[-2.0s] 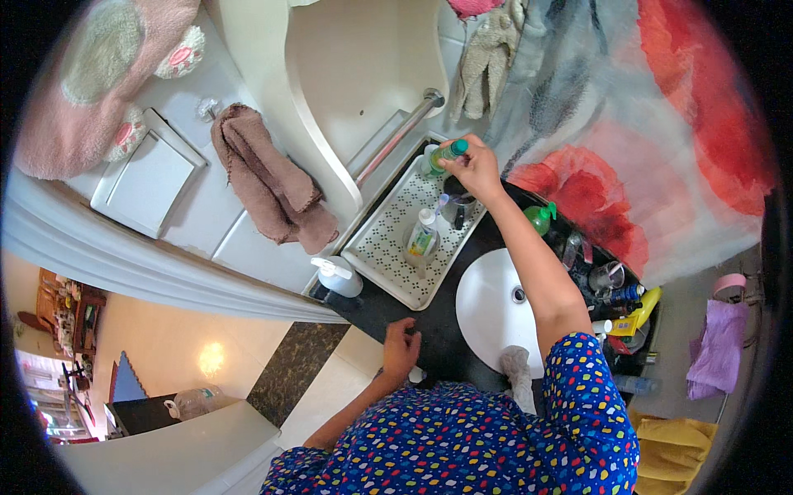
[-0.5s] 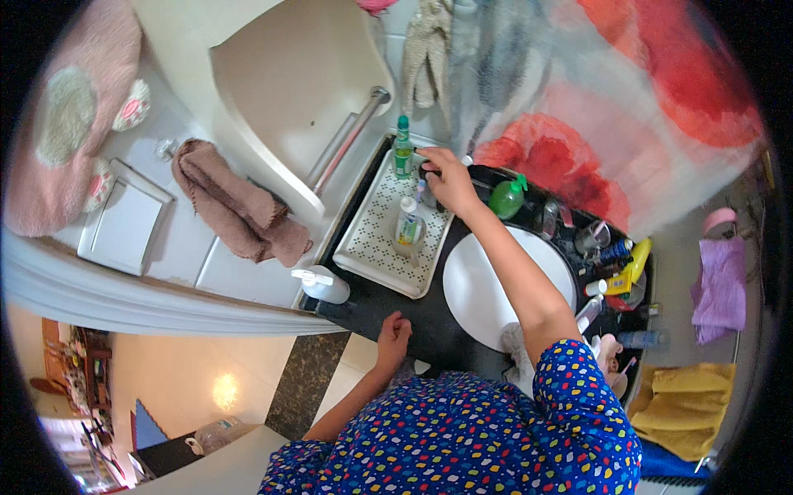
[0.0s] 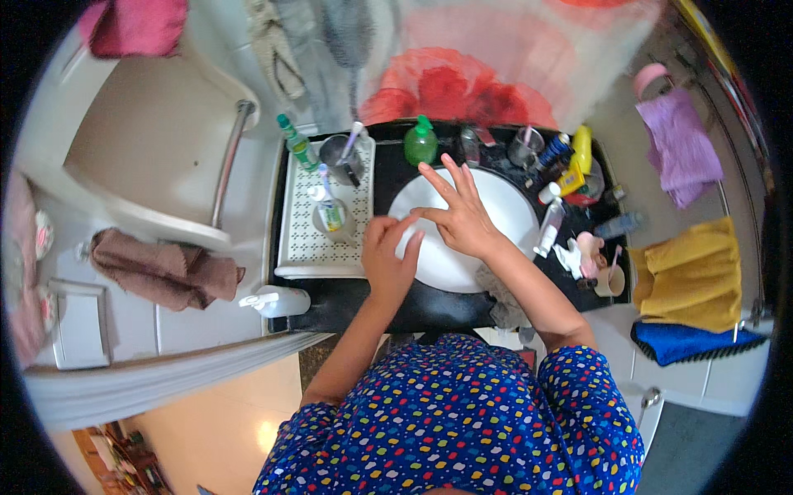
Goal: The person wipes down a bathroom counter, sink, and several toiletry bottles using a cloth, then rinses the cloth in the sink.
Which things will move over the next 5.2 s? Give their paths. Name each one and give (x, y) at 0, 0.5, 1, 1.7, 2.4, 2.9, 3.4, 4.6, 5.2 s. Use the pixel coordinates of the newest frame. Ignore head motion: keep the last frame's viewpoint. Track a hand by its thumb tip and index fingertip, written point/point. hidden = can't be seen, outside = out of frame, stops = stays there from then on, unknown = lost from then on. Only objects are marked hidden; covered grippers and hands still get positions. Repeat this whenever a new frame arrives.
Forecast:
gray and white toothpaste tube: (545, 228) (545, 228) (548, 219) (517, 246) (439, 268) (302, 128) (321, 139) (317, 151) (317, 151)
purple and white toothpaste tube: (553, 230) (553, 230) (553, 225) (533, 249) (459, 244) (460, 240) (457, 245) (272, 190) (300, 172)
left hand: (422, 237)/(415, 219) (478, 249)/(479, 246) (436, 266)/(450, 243) (463, 272)/(469, 250) (429, 273)/(443, 254) (310, 133)/(299, 133) (321, 137)/(311, 131) (262, 189)/(262, 186) (291, 162)/(288, 156)
right hand: (442, 219)/(420, 215) (482, 284)/(469, 280) (534, 243)/(561, 231) (521, 266)/(522, 251) (458, 264)/(454, 250) (460, 254)/(455, 247) (465, 247)/(451, 248) (428, 270)/(413, 267) (478, 293)/(470, 283)

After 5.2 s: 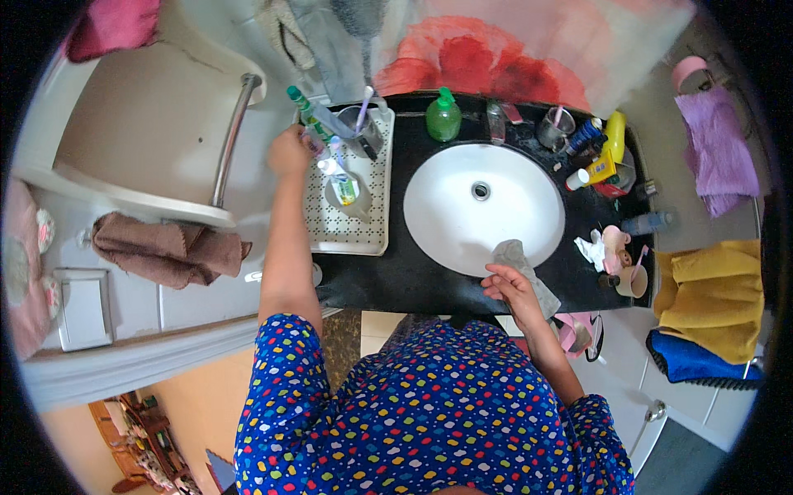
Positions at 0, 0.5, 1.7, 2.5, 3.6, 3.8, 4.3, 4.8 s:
small brown bottle with dark cap: (608, 281) (608, 281) (476, 260) (309, 208) hidden hidden hidden (321, 185)
clear cup with toothpaste and toothbrush: (347, 192) (347, 192) (347, 192) (347, 192) (346, 193) (345, 186) (334, 168) (332, 169)
beige cup with pink toothbrush: (632, 281) (632, 281) (632, 281) (632, 281) (633, 282) (631, 283) (607, 255) (396, 213)
left hand: (306, 135)/(302, 129) (301, 140)/(297, 126) (470, 281)/(473, 235) (310, 213)/(305, 202) (337, 218)/(336, 202) (337, 212)/(334, 203) (333, 193)/(324, 182) (331, 196)/(313, 184)
right hand: (497, 279)/(489, 268) (504, 285)/(499, 273) (467, 273)/(473, 253) (612, 300)/(627, 287) (629, 289)/(633, 285) (628, 294)/(631, 294) (607, 278)/(610, 270) (417, 239)/(410, 231)

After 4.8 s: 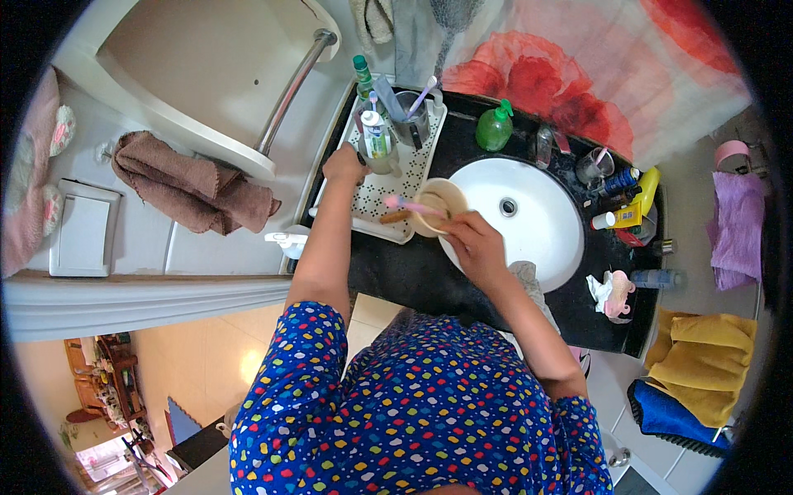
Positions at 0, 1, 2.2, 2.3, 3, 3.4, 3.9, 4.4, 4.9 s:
beige cup with pink toothbrush: (437, 207) (387, 191) (396, 192) stops
pink soap dish: (618, 295) (618, 295) (618, 295) (618, 295) (615, 309) (624, 311) stops
gray cleaning cloth: (530, 287) (530, 287) (530, 287) (530, 287) (523, 282) (553, 195) (554, 193) (534, 219) (534, 228)
small white bottle with red base: (602, 222) (602, 222) (602, 222) (602, 222) (602, 222) (602, 222) (602, 222) (604, 232) (615, 268)
left hand: (365, 172)/(349, 156) (337, 143)/(337, 137) (496, 308)/(511, 291) (498, 316)/(512, 302) (514, 300)/(528, 292) (554, 203)/(556, 183) (548, 209)/(563, 196) (573, 229)/(579, 223) (621, 218)/(616, 207)
right hand: (449, 237)/(445, 227) (404, 213)/(392, 203) (599, 323)/(607, 322) (605, 323)/(610, 323) (613, 331)/(607, 331) (587, 329)/(592, 321) (591, 253)/(597, 247) (590, 234)/(601, 234) (602, 271)/(614, 272)

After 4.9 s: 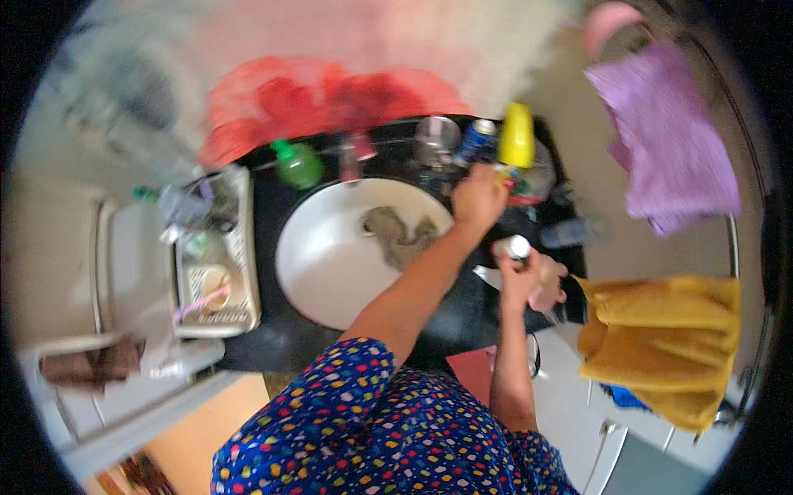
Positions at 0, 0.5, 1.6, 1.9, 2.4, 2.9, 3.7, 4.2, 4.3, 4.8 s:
beige cup with pink toothbrush: (213, 288) (213, 288) (213, 288) (213, 288) (231, 280) (209, 282) (206, 289) stops
small white bottle with red base: (512, 249) (467, 276) (368, 286) (329, 280) (315, 291) (251, 277) (276, 195) (269, 200) stops
yellow tube: (502, 178) (354, 262) (219, 250) (209, 242) stops
left hand: (500, 186)/(490, 175) (349, 268)/(343, 254) (211, 254)/(206, 253) (216, 256)/(200, 251) (250, 286)/(251, 284) (220, 288)/(220, 287) (272, 331)/(270, 325) (326, 324)/(328, 317) (343, 312)/(345, 305) (440, 218)/(433, 194)
right hand: (501, 253)/(518, 247) (466, 277)/(480, 262) (373, 287)/(385, 269) (334, 283)/(345, 260) (323, 290)/(330, 268) (259, 282)/(263, 260) (276, 205)/(284, 187) (315, 233)/(315, 217) (382, 232)/(383, 223) (477, 169)/(501, 155)

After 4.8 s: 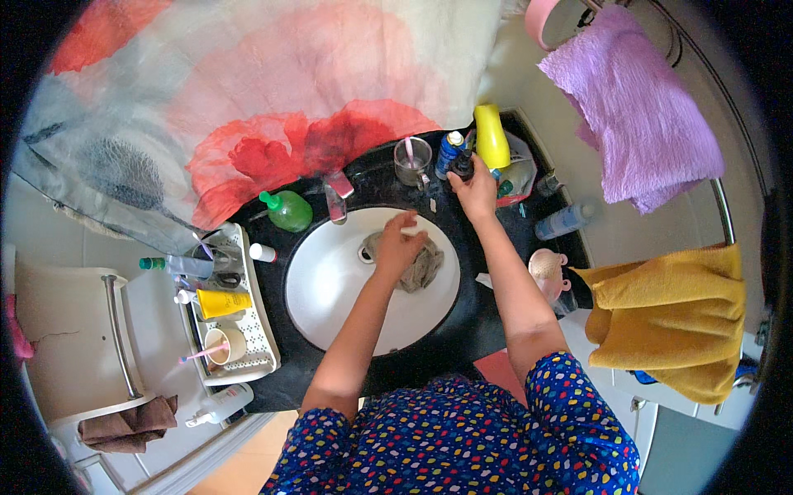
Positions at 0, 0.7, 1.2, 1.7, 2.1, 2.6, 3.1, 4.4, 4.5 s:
gray cleaning cloth: (418, 262) (418, 262) (418, 262) (418, 262) (418, 262) (402, 256) (404, 283) (418, 199) (419, 189)
dark bottle with black cap: (463, 165) (521, 230) (545, 229) (535, 233) stops
blue spray can: (449, 153) (450, 145) (486, 201) (517, 214) (509, 216) stops
metal mug with pink toothbrush: (413, 161) (413, 161) (413, 161) (413, 161) (413, 161) (413, 161) (413, 164) (454, 210) (450, 215)
red floral curtain: (266, 99) (266, 99) (266, 99) (266, 99) (266, 99) (266, 99) (266, 99) (295, 114) (293, 111)
left hand: (424, 234)/(413, 213) (457, 157)/(434, 133) (491, 216)/(474, 188) (518, 227)/(503, 194) (429, 218)/(429, 202) (419, 261)/(405, 242) (408, 287)/(397, 282) (412, 169)/(408, 152) (400, 144)/(396, 128)
right hand: (450, 177)/(471, 157) (505, 238)/(521, 219) (527, 233)/(545, 219) (532, 243)/(559, 230) (509, 294)/(512, 278) (447, 222)/(453, 202) (421, 187)/(423, 193) (466, 237)/(468, 247) (462, 240)/(465, 249)

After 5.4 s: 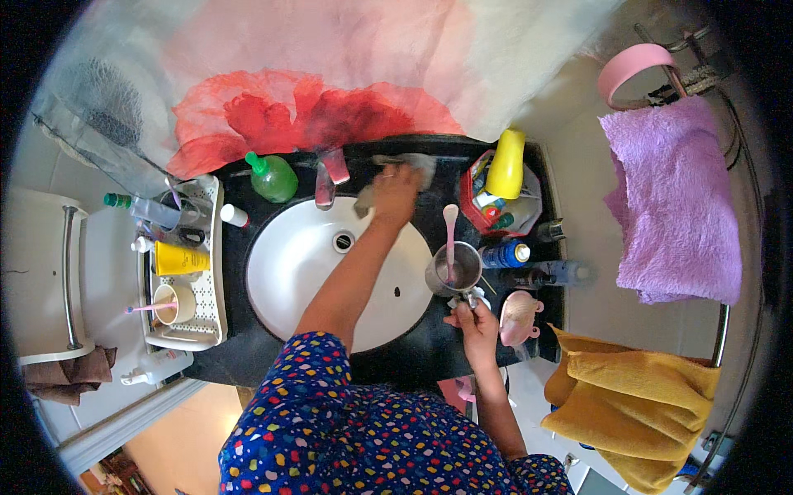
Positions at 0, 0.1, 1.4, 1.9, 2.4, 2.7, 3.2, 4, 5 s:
gray cleaning cloth: (399, 176) (371, 175) (381, 163) (383, 167) (398, 145) (426, 155) (365, 185) (338, 250) (342, 157)
metal mug with pink toothbrush: (454, 270) (454, 272) (459, 274) (469, 262) (470, 265) (466, 262) (455, 225) (444, 184) (421, 188)
red floral curtain: (310, 77) (310, 77) (310, 77) (310, 77) (310, 77) (310, 77) (310, 77) (310, 77) (320, 54)
left hand: (408, 187)/(415, 172) (378, 186)/(383, 168) (387, 152)/(367, 156) (382, 153)/(367, 156) (419, 151)/(415, 135) (459, 166)/(468, 150) (377, 204)/(376, 187) (326, 232)/(323, 220) (351, 152)/(336, 130)
right hand: (460, 307)/(456, 310) (461, 307)/(456, 308) (466, 311)/(459, 313) (474, 301)/(467, 300) (474, 303)/(466, 305) (470, 299)/(461, 301) (458, 261)/(453, 264) (445, 219)/(461, 208) (341, 90)/(335, 96)

